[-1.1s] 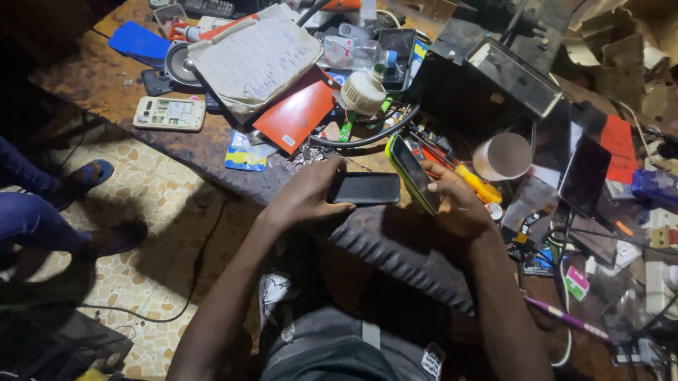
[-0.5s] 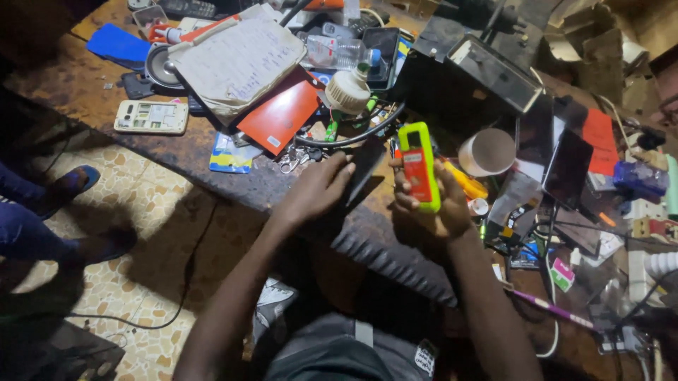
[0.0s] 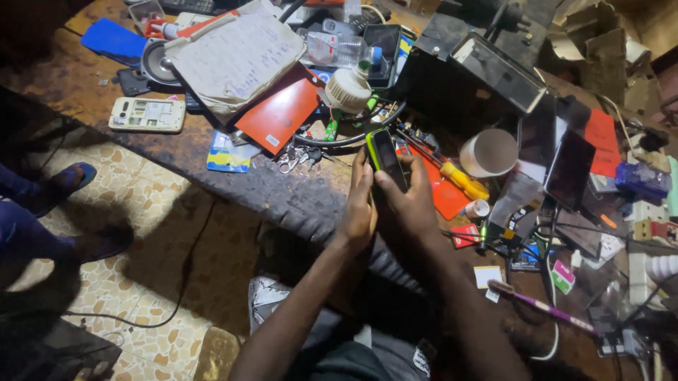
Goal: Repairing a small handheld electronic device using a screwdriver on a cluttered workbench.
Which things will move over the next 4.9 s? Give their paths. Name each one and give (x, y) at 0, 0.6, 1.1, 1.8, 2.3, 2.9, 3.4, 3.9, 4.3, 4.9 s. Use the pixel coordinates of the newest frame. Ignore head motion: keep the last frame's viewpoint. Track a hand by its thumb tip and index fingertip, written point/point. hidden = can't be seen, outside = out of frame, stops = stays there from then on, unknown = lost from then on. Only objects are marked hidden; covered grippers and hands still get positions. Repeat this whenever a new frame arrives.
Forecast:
lime-green mobile phone: (387, 167) (375, 172) (376, 171) (381, 182) (380, 175) (366, 174) (355, 161) (373, 174) (335, 163) (336, 158)
left hand: (367, 169)/(365, 147) (354, 175)/(360, 160) (360, 167)/(361, 158) (373, 171)/(363, 143) (386, 186)/(370, 139) (369, 161)/(367, 146) (365, 149)/(365, 146) (389, 177)/(378, 167) (342, 153)/(342, 150) (336, 144)/(344, 161)
right hand: (377, 176)/(393, 161) (359, 183)/(390, 163) (372, 173)/(390, 168) (395, 146)/(377, 150) (395, 152)/(379, 152) (381, 156)/(379, 172) (354, 184)/(368, 188) (385, 153)/(387, 168) (341, 212)/(352, 206) (342, 201)/(350, 197)

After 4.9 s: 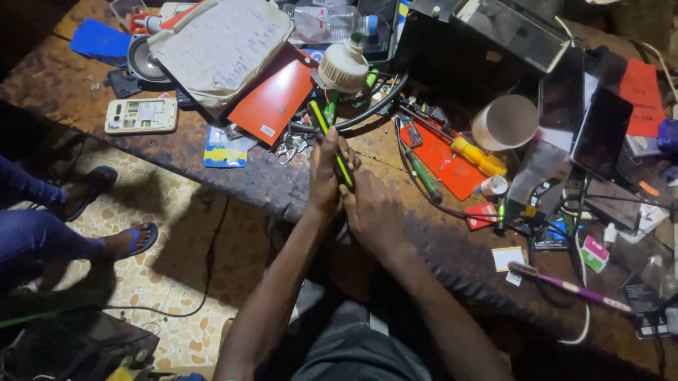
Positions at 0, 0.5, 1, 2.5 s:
lime-green mobile phone: (331, 145) (339, 150) (343, 151) (147, 216)
left hand: (329, 130)/(339, 147) (319, 120)/(345, 109) (315, 126)/(340, 112) (122, 217)/(162, 190)
right hand: (341, 190)/(350, 185) (346, 188)/(346, 195) (357, 178)/(369, 164) (382, 203)/(374, 192)

